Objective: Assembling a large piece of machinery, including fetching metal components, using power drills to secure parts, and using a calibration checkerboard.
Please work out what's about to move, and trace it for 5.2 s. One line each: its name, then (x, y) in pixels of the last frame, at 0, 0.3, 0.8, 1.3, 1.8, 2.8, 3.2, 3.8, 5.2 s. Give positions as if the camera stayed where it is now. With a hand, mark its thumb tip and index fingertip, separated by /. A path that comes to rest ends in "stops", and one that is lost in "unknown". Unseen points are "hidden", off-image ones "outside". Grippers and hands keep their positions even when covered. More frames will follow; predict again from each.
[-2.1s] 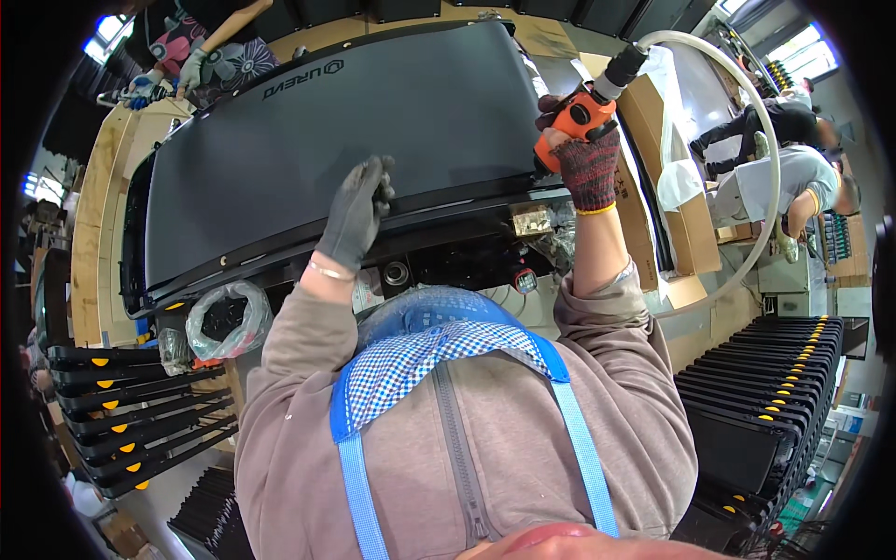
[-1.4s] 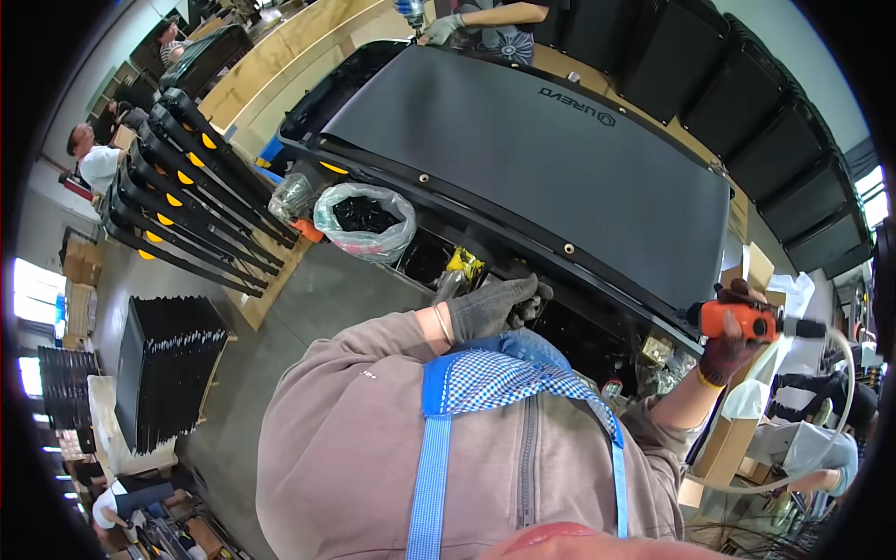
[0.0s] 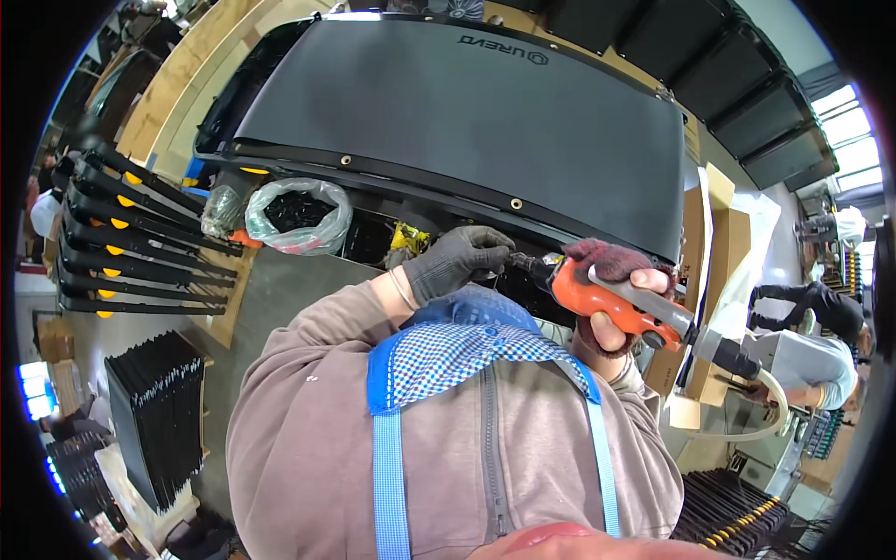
orange pneumatic screwdriver: (616, 300) (603, 263) (554, 135) (554, 152) (560, 156) (398, 233) (332, 218) (332, 98) (332, 105)
left hand: (508, 249)/(514, 249) (508, 211)/(518, 211) (489, 233)/(497, 237) (440, 238)/(449, 236) (426, 245)/(440, 240) (350, 230)/(380, 232) (339, 216)/(364, 213) (332, 174)/(349, 172) (286, 202)/(296, 197)
right hand: (594, 320)/(641, 274) (574, 265)/(617, 228) (517, 158)/(528, 125) (519, 167)/(533, 134) (526, 168)/(542, 133) (387, 252)/(410, 188) (318, 245)/(346, 185) (310, 122)/(320, 87) (314, 121)/(327, 88)

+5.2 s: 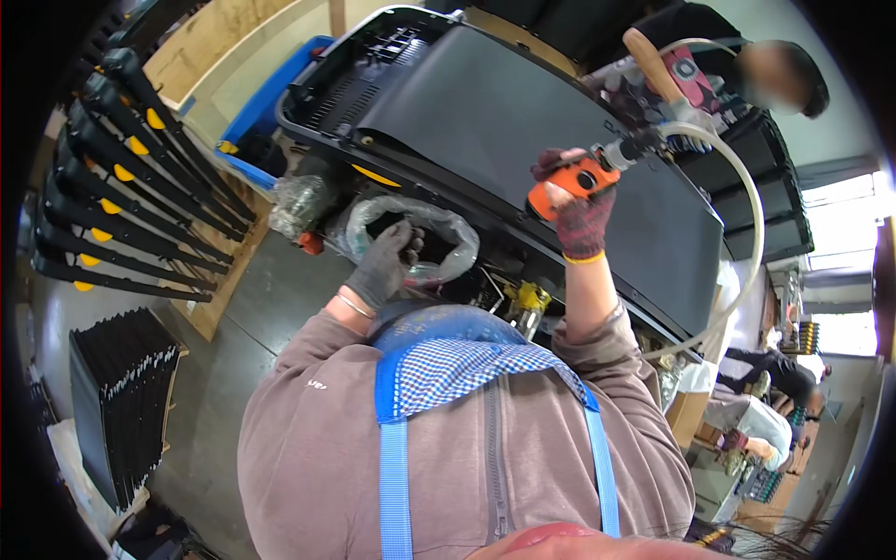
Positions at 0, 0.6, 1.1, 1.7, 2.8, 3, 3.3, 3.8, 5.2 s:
orange pneumatic screwdriver: (577, 181) (583, 178) (518, 225) (441, 175) (376, 65) (376, 71) (379, 71) (388, 85) (553, 365)
left hand: (406, 223)/(416, 219) (406, 224)/(417, 226) (415, 224)/(430, 225) (389, 187)/(403, 183) (433, 230)/(436, 226) (432, 209)/(435, 196) (443, 213)/(452, 178) (441, 215)/(454, 183) (423, 209)/(434, 176)
right hand: (551, 184)/(570, 156) (561, 179)/(584, 150) (516, 237)/(553, 180) (425, 195)/(452, 137) (355, 85)/(359, 55) (361, 88)/(362, 59) (360, 89)/(363, 57) (368, 95)/(374, 61) (533, 364)/(542, 371)

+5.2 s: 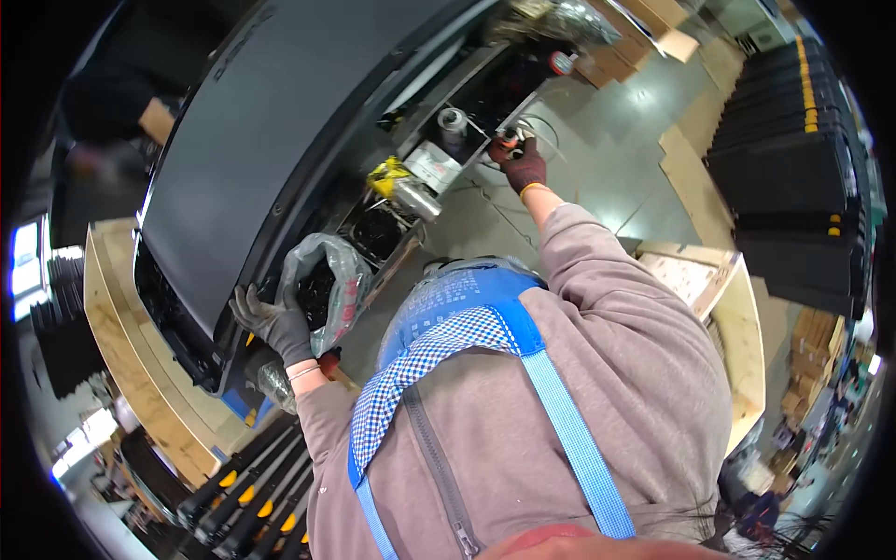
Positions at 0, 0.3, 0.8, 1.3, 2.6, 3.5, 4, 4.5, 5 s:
steel roller: hidden hidden hidden hidden (640, 360) (683, 326) (757, 358) (823, 223) (731, 10)
left hand: (288, 283)/(251, 282) (272, 282)/(233, 283) (390, 190)/(347, 178) (632, 112)/(641, 80) (617, 120)/(614, 112) (635, 110)/(620, 97) (583, 55)/(547, 45) (529, 17)/(483, 17) (546, 35)/(519, 27)
right hand: (504, 161)/(519, 150) (533, 270)/(531, 257) (673, 324)/(677, 322) (675, 359)/(678, 361) (648, 371)/(640, 381) (689, 327)/(686, 323) (742, 339)/(740, 336) (803, 165)/(808, 167) outside

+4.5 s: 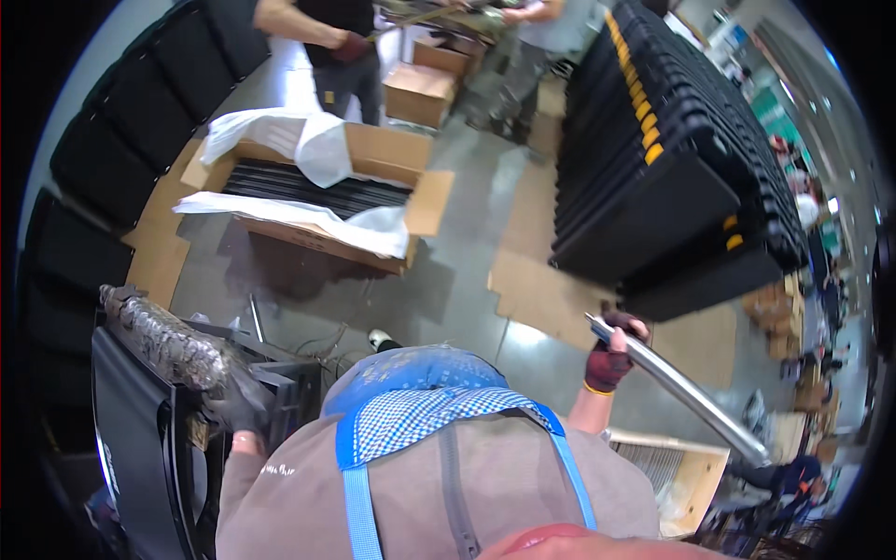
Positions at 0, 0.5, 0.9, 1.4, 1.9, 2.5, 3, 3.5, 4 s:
steel roller: (678, 386) (408, 143) (173, 168) (125, 264) (116, 324) (157, 384) (162, 384) (157, 377) (158, 362)
left hand: (227, 375)/(202, 395) (241, 399)/(218, 416) (199, 416)/(176, 435) (179, 436)/(163, 449) (181, 430)/(182, 444) (177, 426)/(181, 445) (194, 427)/(194, 439) (183, 412)/(182, 422) (217, 437)/(218, 452)
right hand: (616, 333)/(631, 318) (283, 234)/(281, 215) (210, 225)/(205, 215) (147, 215)/(139, 210) (101, 279)/(93, 283) (101, 331)/(96, 350) (99, 338)/(97, 351) (98, 329)/(97, 343) (107, 304)/(100, 320)

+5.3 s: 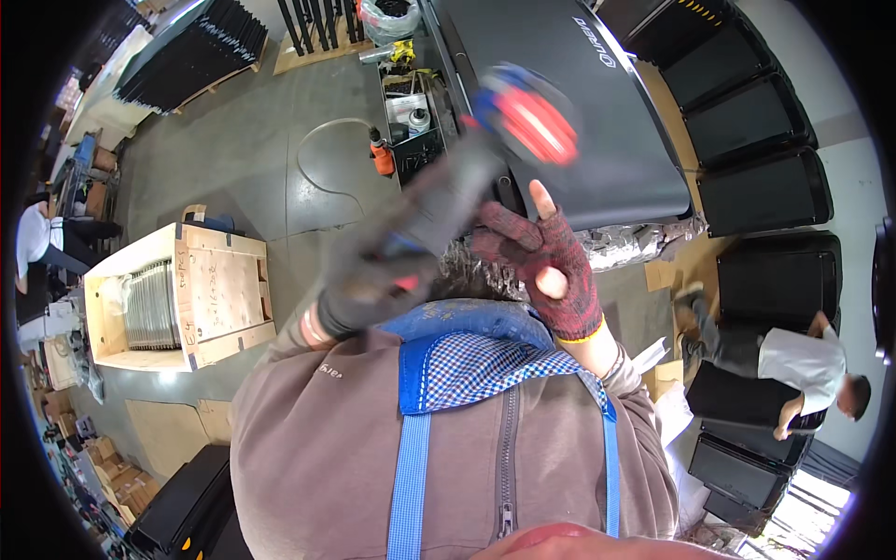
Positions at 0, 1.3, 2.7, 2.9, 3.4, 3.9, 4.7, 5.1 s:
blue cordless drill: (455, 189) (605, 320) (596, 315) (590, 288) (564, 286) (610, 299) (664, 310) (661, 301)
left hand: (430, 267)/(436, 244) (440, 215)/(437, 218) (441, 235)/(442, 230) (408, 195)/(413, 194) (467, 217)/(458, 192) (551, 220)/(553, 200) (659, 220)/(659, 210) (656, 240)/(664, 236)
right hand: (552, 274)/(540, 190) (553, 302)/(582, 279) (555, 301)/(575, 280) (554, 287)/(567, 263) (548, 300)/(549, 271) (593, 311)/(597, 274) (651, 314)/(668, 289) (651, 304)/(664, 291)

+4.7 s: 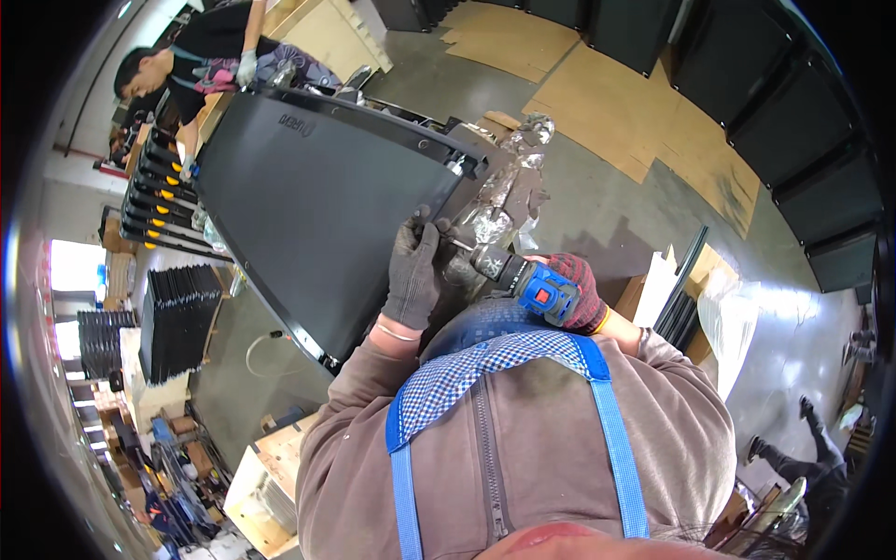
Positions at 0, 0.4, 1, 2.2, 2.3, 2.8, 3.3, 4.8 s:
blue cordless drill: (539, 287) (558, 259) (555, 244) (555, 221) (556, 219) (554, 220) (555, 237) (452, 423)
left hand: (433, 227)/(431, 213) (491, 214)/(500, 196) (491, 196)/(498, 186) (448, 205)/(450, 161) (448, 204)/(449, 161) (448, 203)/(447, 159) (463, 224)/(459, 207) (372, 373)/(387, 367)
right hand: (532, 301)/(523, 263) (551, 272)/(555, 244) (549, 265)/(550, 242) (552, 249)/(552, 217) (552, 247)/(553, 214) (546, 246)/(543, 218) (550, 261)/(544, 242) (444, 435)/(444, 416)

